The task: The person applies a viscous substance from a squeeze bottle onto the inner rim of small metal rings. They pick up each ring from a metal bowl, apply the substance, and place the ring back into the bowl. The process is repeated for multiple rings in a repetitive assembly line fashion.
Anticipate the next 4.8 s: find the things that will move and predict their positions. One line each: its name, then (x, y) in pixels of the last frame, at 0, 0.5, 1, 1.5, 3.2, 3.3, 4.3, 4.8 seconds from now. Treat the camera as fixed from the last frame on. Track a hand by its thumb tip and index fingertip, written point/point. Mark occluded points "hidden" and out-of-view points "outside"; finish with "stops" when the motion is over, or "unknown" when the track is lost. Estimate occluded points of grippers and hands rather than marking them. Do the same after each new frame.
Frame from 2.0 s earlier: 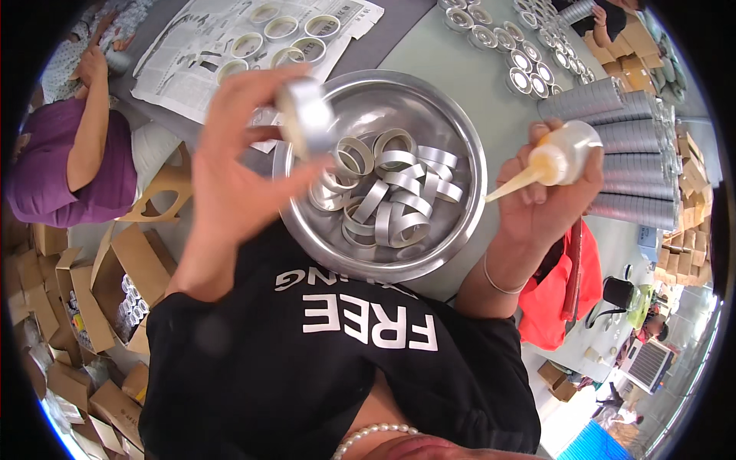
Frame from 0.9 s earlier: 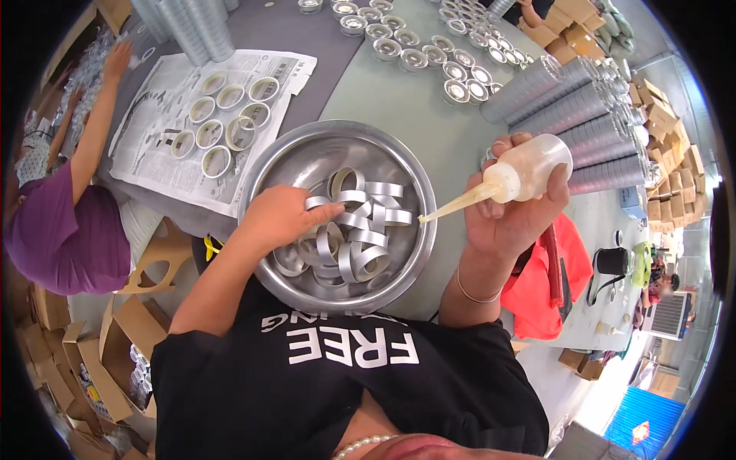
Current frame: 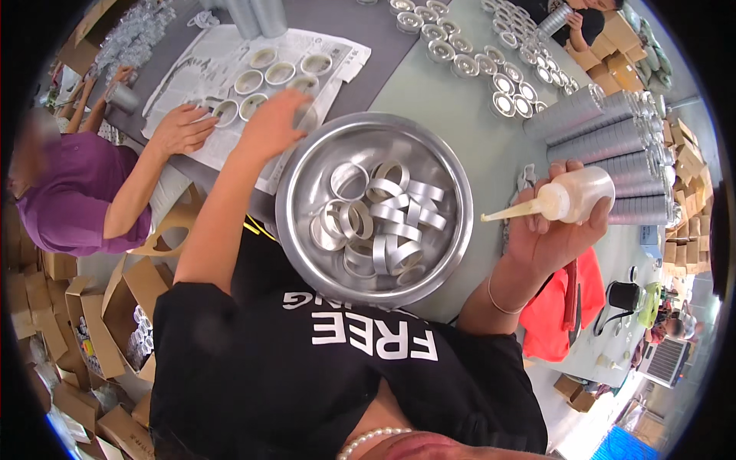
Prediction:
translucent squeeze bottle: (575, 195) (576, 204) (534, 268) (489, 280) (549, 174) (550, 175) (561, 200) (497, 292)
silver ring: (350, 181) (357, 185) (382, 203) (391, 220) hidden hidden hidden hidden
silver ring: hidden hidden hidden hidden (360, 214) (362, 215) (347, 192) (382, 225)
left hand: (309, 128)/(314, 100) (351, 205)/(378, 177) (346, 161)/(398, 182) (388, 226)/(397, 181) (339, 230)/(356, 184) (343, 232)/(358, 186) (341, 205)/(345, 168) (345, 182)/(396, 214)
right hand: (613, 209)/(575, 165) (610, 216)/(581, 171) (518, 307)/(575, 231) (439, 307)/(523, 246) (572, 176)/(542, 155) (572, 174)/(542, 154) (582, 195)/(557, 173) (452, 332)/(537, 262)

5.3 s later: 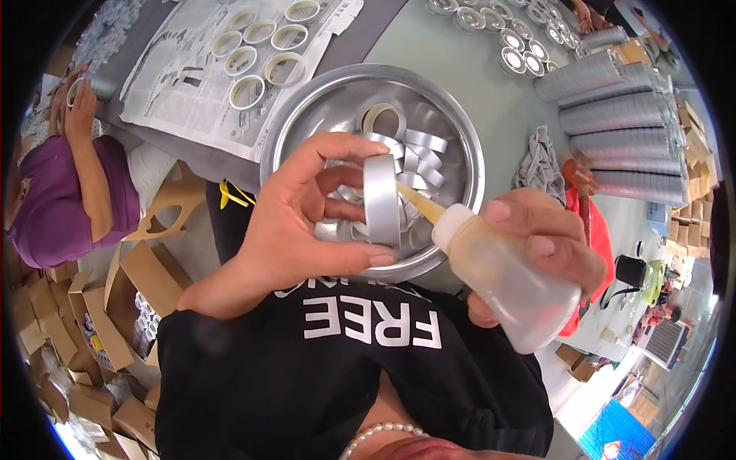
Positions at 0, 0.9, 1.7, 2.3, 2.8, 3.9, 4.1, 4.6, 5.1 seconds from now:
translucent squeeze bottle: (506, 276) (579, 143) (560, 142) (576, 253) (501, 278) (576, 145) (571, 145) (581, 155) (586, 162)
silver ring: (382, 200) (251, 128) (211, 78) (211, 78) (211, 78) (211, 78) hidden hidden hidden
silver ring: hidden hidden (363, 171) (370, 166) (382, 191) (232, 123) (237, 116) stops
left hand: (382, 255)/(381, 148) (264, 159)/(247, 109) (365, 196)/(363, 148) (317, 125)/(388, 148) (380, 212)/(389, 143) (237, 143)/(226, 108) (303, 173)/(298, 120) (337, 207)/(347, 162) (328, 211)/(344, 169)
right hand: (453, 295)/(547, 234) (614, 143)/(566, 102) (594, 146)/(555, 115) (566, 290)/(608, 200) (440, 302)/(543, 251) (620, 152)/(567, 108) (617, 155)/(560, 110) (630, 171)/(575, 113) (633, 179)/(580, 120)

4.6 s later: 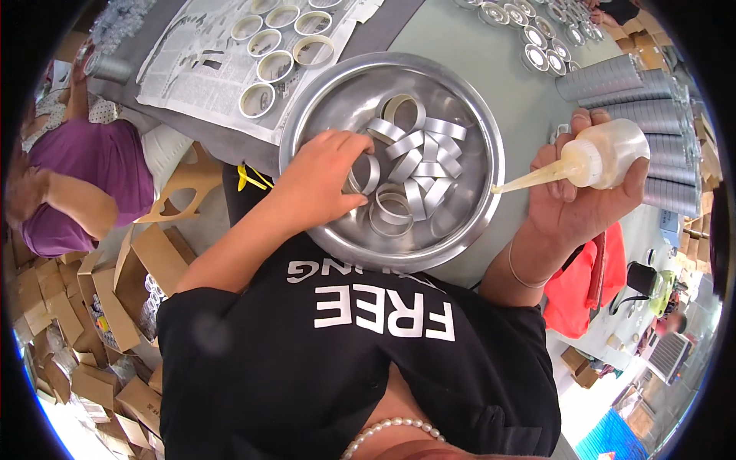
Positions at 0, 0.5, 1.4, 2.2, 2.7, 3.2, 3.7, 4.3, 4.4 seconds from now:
translucent squeeze bottle: (603, 154) (607, 161) (609, 175) (516, 274) (535, 254) (551, 158) (597, 144) (601, 152) (599, 152)
silver ring: (361, 172) (355, 180) (361, 185) (407, 188) (409, 194) (417, 205) (247, 70) stops
left hand: (357, 194)/(369, 149) (347, 197)/(365, 156) (354, 205)/(366, 165) (374, 150)/(425, 173) (403, 241)/(416, 144) (389, 228)/(422, 197) (259, 131)/(242, 96) (377, 163)/(372, 123) (377, 162)/(372, 125)
right hand: (649, 173)/(598, 111) (651, 181)/(603, 119) (645, 200)/(615, 140) (457, 305)/(559, 255) (492, 281)/(575, 216) (593, 147)/(536, 113) (638, 153)/(588, 103) (646, 165)/(595, 107) (645, 165)/(593, 106)

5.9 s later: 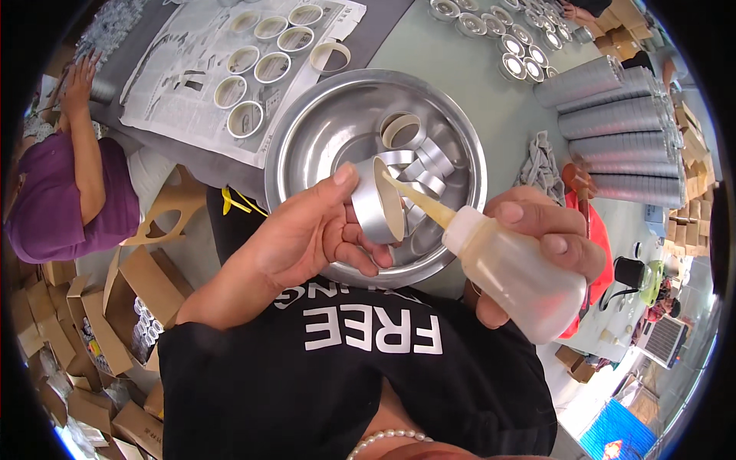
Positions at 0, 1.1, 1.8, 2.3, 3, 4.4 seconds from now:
translucent squeeze bottle: (515, 273) (528, 170) (567, 151) (582, 156) (583, 164) (535, 220)
silver ring: (378, 201) (385, 223) (192, 97) (190, 100) (186, 107) (186, 107)
silver ring: hidden hidden hidden hidden (353, 164) (393, 222)
left hand: (337, 161)/(392, 194) (364, 235)/(404, 210) (216, 120)/(181, 97) (264, 108)/(229, 85) (347, 183)/(355, 137) (376, 248)/(402, 189)
right hand: (462, 316)/(560, 243) (566, 165)/(507, 134) (612, 156)/(558, 113) (624, 166)/(576, 113) (631, 184)/(578, 125) (551, 236)/(539, 156)

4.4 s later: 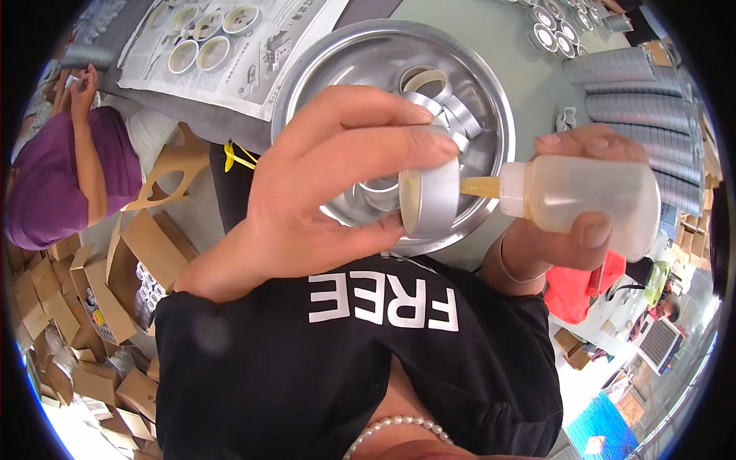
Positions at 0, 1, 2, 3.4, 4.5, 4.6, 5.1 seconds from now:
translucent squeeze bottle: (581, 201) (604, 129) (521, 252) (602, 127) (614, 159) (617, 177) (537, 273)
silver ring: (429, 184) (246, 53) stops
silver ring: hidden (386, 176) (385, 155) (207, 44) hidden hidden hidden
silver ring: hidden hidden hidden (382, 186) (345, 154) (361, 138) (408, 175)
left hand: (397, 213)/(438, 145) (386, 194)/(396, 134) (401, 178)/(401, 119) (249, 62)/(220, 33) (333, 172)/(351, 131) (349, 172)/(365, 114) (370, 136)/(413, 159)
right hand: (599, 222)/(587, 131) (653, 153)/(597, 95) (464, 287)/(582, 216) (647, 150)/(593, 90) (657, 189)/(621, 116) (652, 219)/(629, 132) (473, 311)/(588, 255)

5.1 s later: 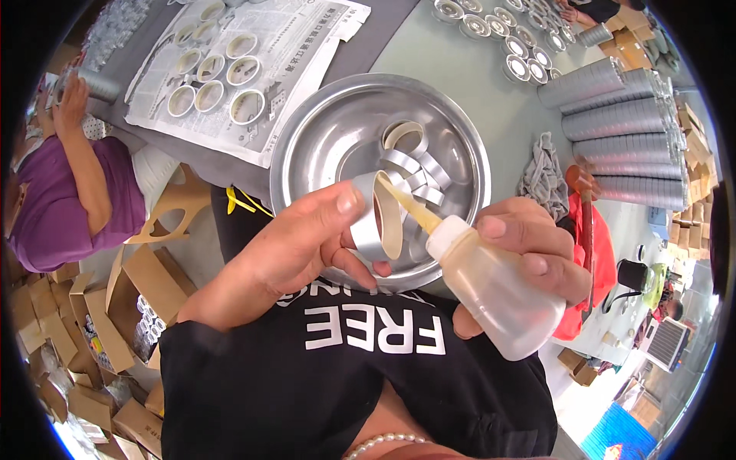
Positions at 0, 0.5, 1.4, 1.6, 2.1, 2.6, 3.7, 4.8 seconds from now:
translucent squeeze bottle: (497, 286) (525, 264) (585, 171) (576, 166) (594, 228) (518, 288) (583, 167) (594, 207)
silver ring: (376, 216) (385, 238) (298, 9) stops
silver ring: (376, 226) (376, 226) (376, 226) (382, 226) (405, 206) (395, 216) (206, 106) (197, 123)
silver ring: hidden hidden hidden hidden hidden hidden (361, 169) (380, 199)
left hand: (352, 185)/(394, 200) (376, 257)/(399, 206) (354, 145)/(350, 108) (375, 257)/(369, 212) (376, 197)/(405, 174) (388, 240)/(401, 167) (249, 119)/(222, 87) (381, 225)/(383, 172)
right hand: (446, 325)/(541, 265) (509, 305)/(552, 196) (625, 182)/(577, 133) (617, 172)/(571, 125) (615, 264)/(619, 181) (474, 332)/(565, 253) (627, 180)/(578, 126) (618, 243)/(603, 165)

